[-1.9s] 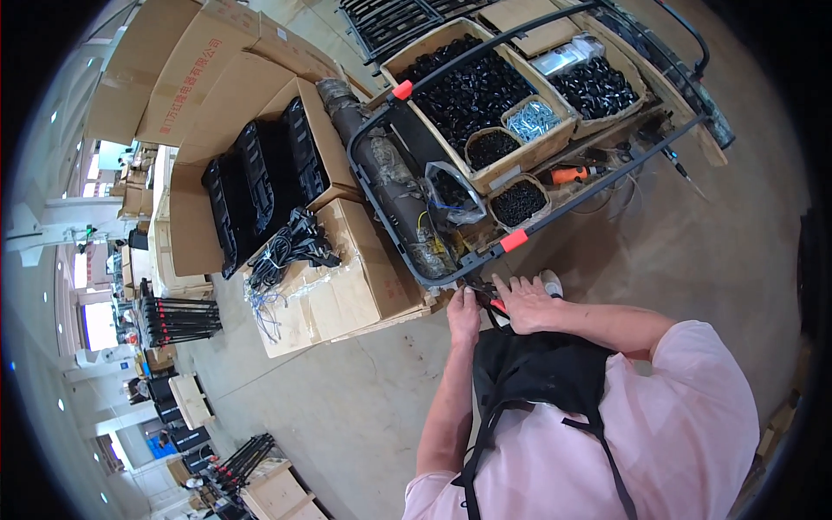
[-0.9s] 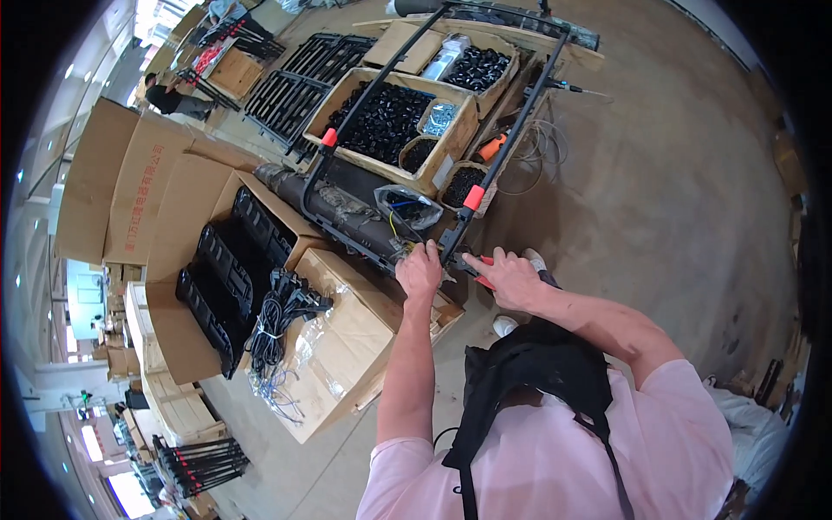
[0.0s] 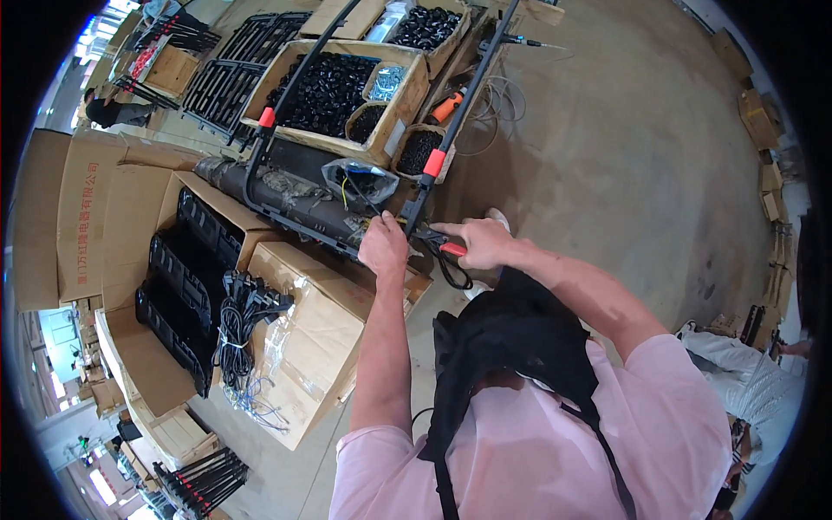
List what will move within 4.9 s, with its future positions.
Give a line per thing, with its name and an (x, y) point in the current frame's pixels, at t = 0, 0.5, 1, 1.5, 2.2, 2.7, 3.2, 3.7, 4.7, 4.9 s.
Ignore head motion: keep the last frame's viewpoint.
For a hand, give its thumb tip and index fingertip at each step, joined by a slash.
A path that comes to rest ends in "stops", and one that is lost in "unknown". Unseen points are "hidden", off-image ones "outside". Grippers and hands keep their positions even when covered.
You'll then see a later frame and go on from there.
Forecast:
red-handled pliers: (450, 247) (450, 231) (443, 196) (418, 202) stops
black vented plastic cover: (173, 328) (173, 328) (173, 328) (173, 328) (169, 331) (184, 216) (318, 199) (322, 207) (305, 203) (305, 203)
black cable with colored wire ends: (429, 244) (419, 246) (423, 234) (393, 225) hidden hidden hidden hidden hidden hidden
left hand: (386, 211)/(386, 226) (387, 212)/(386, 228) (394, 213)/(395, 231) (382, 217)/(374, 225) (205, 354)/(197, 358) (239, 270)/(239, 274) (372, 254)/(350, 263) (377, 260)/(353, 263) (442, 181)/(438, 167) (435, 179)/(432, 170)
right hand: (467, 255)/(441, 226) (482, 247)/(470, 237) (451, 216)/(454, 207) (432, 224)/(439, 227) (498, 159)/(498, 157) (311, 155)/(312, 146) (357, 206)/(365, 202) (362, 211)/(364, 200) (476, 141)/(477, 148) (441, 133)/(446, 139)

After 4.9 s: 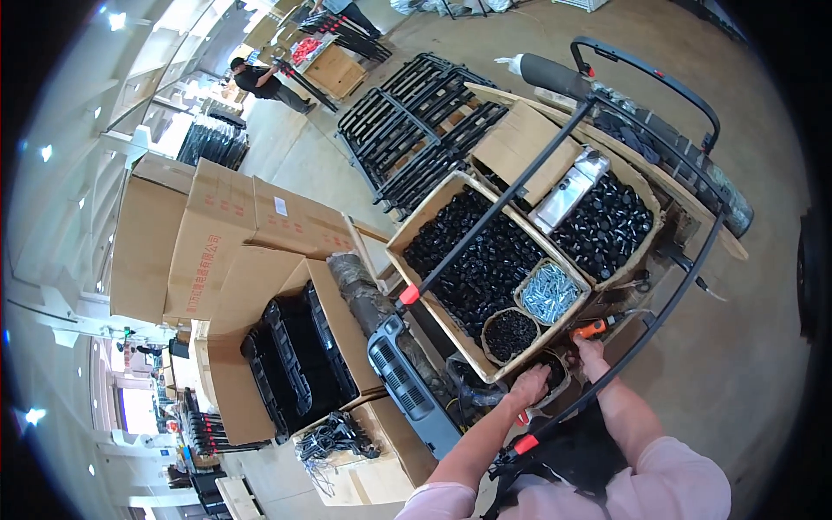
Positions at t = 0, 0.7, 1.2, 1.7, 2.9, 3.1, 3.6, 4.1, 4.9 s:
orange pneumatic screwdriver: (591, 329) (631, 336) (644, 400) (552, 387) (446, 446) (433, 445) (380, 418) (381, 417) (385, 425)
handful of small black screws: hidden (550, 374) (551, 371) (515, 386) (464, 419) (460, 423) (445, 435) hidden hidden
left hand: (544, 385)/(547, 373) (551, 356)/(558, 363) (544, 357)/(554, 359) (500, 380)/(508, 375) (445, 412)/(452, 409) (442, 416)/(448, 412) (435, 428)/(440, 423) (463, 422)/(469, 414) (448, 423)/(461, 425)
right hand: (575, 334)/(576, 339) (622, 334)/(618, 326) (626, 404)/(628, 367) (541, 390)/(528, 353) (457, 444)/(442, 420) (444, 444)/(430, 419) (392, 422)/(381, 398) (398, 422)/(386, 403) (401, 429)/(388, 409)

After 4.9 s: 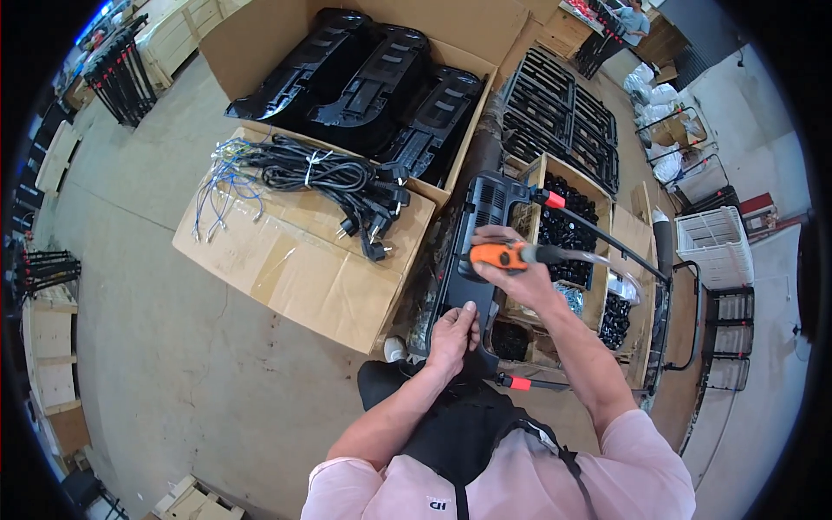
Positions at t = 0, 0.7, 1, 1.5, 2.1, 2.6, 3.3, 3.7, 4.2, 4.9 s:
orange pneumatic screwdriver: (501, 256) (570, 390) (573, 397) (560, 392) (545, 393) (522, 394) (570, 363) (553, 359) (573, 363) (550, 375)
handful of small black screws: hidden (492, 388) (497, 410) hidden hidden hidden hidden hidden hidden hidden
left hand: (472, 305)/(478, 318) (485, 368)/(496, 367) (490, 391)/(502, 388) (478, 347)/(479, 332) (470, 353)/(474, 342) (459, 343)/(459, 331) (408, 343)/(400, 346) (415, 341)/(421, 358) (459, 337)/(457, 333) (497, 356)/(479, 346)
right hand: (480, 272)/(483, 240) (550, 402)/(555, 372) (555, 410)/(562, 380) (540, 402)/(548, 372) (524, 403)/(529, 375) (507, 404)/(507, 380) (560, 374)/(553, 347) (552, 366)/(537, 352) (569, 371)/(555, 351) (543, 376)/(543, 360)

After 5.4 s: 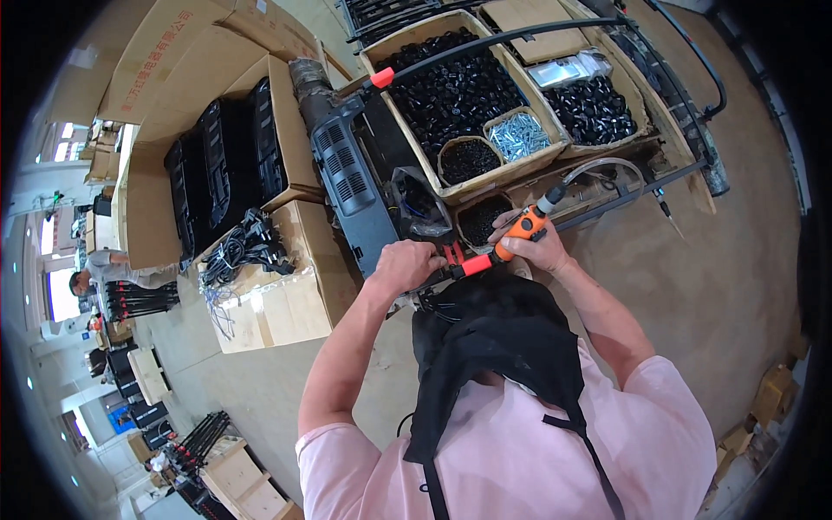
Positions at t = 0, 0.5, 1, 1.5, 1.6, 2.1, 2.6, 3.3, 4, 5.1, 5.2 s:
orange pneumatic screwdriver: (523, 231) (486, 250) (479, 250) (446, 259) (440, 248) (450, 267) (447, 266) (449, 272) (442, 284) (427, 293) (429, 291)
handful of small black screws: hidden hidden (417, 311) (442, 310) (443, 307) (447, 303) (452, 302) (445, 284) (442, 295) (431, 297) (431, 299)
left hand: (444, 262)/(427, 262) (401, 262)/(409, 259) (400, 301)/(411, 293) (427, 296)/(441, 290) (428, 294)/(442, 288) (435, 291)/(447, 283) (440, 289)/(451, 283) (423, 277)/(434, 270) (419, 287)/(429, 282) (406, 297)/(413, 285) (407, 297)/(413, 285)
right hand: (509, 244)/(503, 224) (470, 272)/(459, 235) (463, 271)/(452, 238) (443, 285)/(422, 262) (438, 278)/(419, 256) (449, 290)/(429, 276) (445, 290)/(425, 274) (446, 293)/(422, 266) (440, 304)/(415, 278) (432, 313)/(397, 291) (433, 310)/(399, 288)

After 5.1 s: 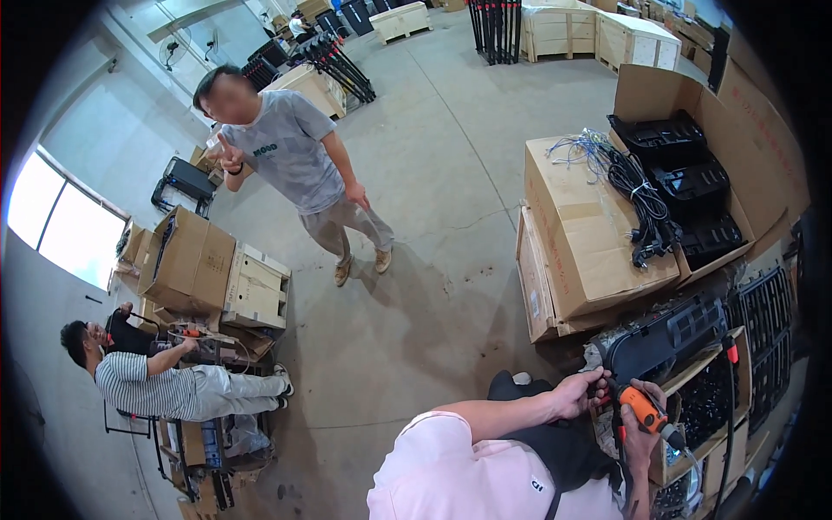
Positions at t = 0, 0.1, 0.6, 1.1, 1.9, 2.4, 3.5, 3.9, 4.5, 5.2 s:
orange pneumatic screwdriver: (642, 409) (642, 410) (643, 412) (637, 411) (641, 406) (641, 408) (640, 418) (655, 424) (665, 421) (662, 418)
handful of small black screws: (595, 389) (594, 388) (594, 389) (589, 388) (588, 386) (589, 387) (589, 393) (580, 408) (582, 405) (568, 367)
left hand: (598, 367)/(606, 373) (598, 368)/(607, 374) (597, 370)/(605, 376) (591, 368)/(600, 375) (591, 366)/(600, 373) (591, 367)/(600, 374) (592, 374)/(602, 385) (588, 394)/(596, 397) (590, 394)/(595, 400) (575, 348)/(579, 360)
right hand: (624, 411)/(644, 384) (625, 411)/(646, 386) (627, 414)/(647, 387) (622, 411)/(642, 385) (624, 408)/(643, 379) (624, 409)/(644, 381) (624, 418)/(645, 393) (638, 419)/(659, 398) (650, 417)/(671, 395) (643, 414)/(664, 392)

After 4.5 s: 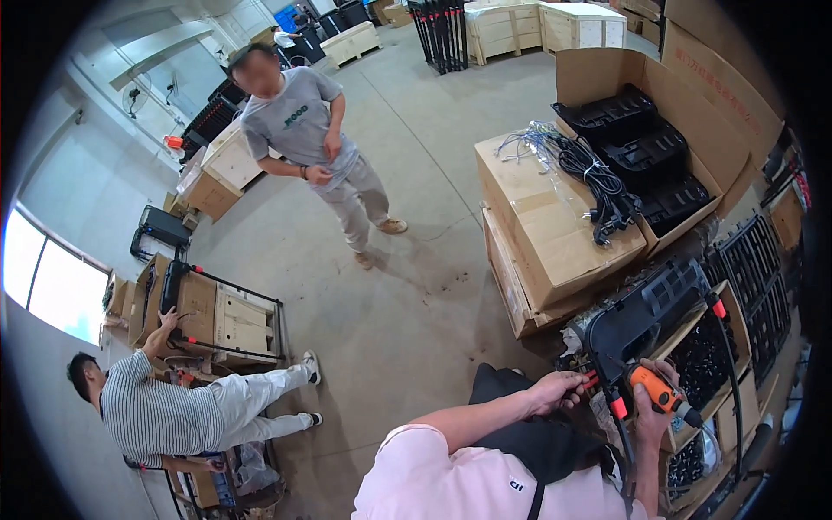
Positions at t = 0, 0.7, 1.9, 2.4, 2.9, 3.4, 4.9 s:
orange pneumatic screwdriver: (657, 390) (652, 388) (623, 367) (640, 368) (649, 351) (642, 321) (699, 336)
handful of small black screws: (572, 390) (551, 355) (571, 367) (586, 361) (598, 353) (595, 369) (645, 333)
left hand: (578, 378)/(585, 383) (555, 335)/(561, 347) (579, 349)/(582, 357) (593, 340)/(597, 350) (603, 336)/(610, 345) (606, 354)/(609, 364) (650, 310)/(659, 321)
right hand: (639, 389)/(658, 364) (632, 387)/(650, 362) (607, 369)/(615, 349) (621, 367)/(638, 344) (631, 350)/(648, 329) (626, 321)/(639, 304) (685, 332)/(701, 316)

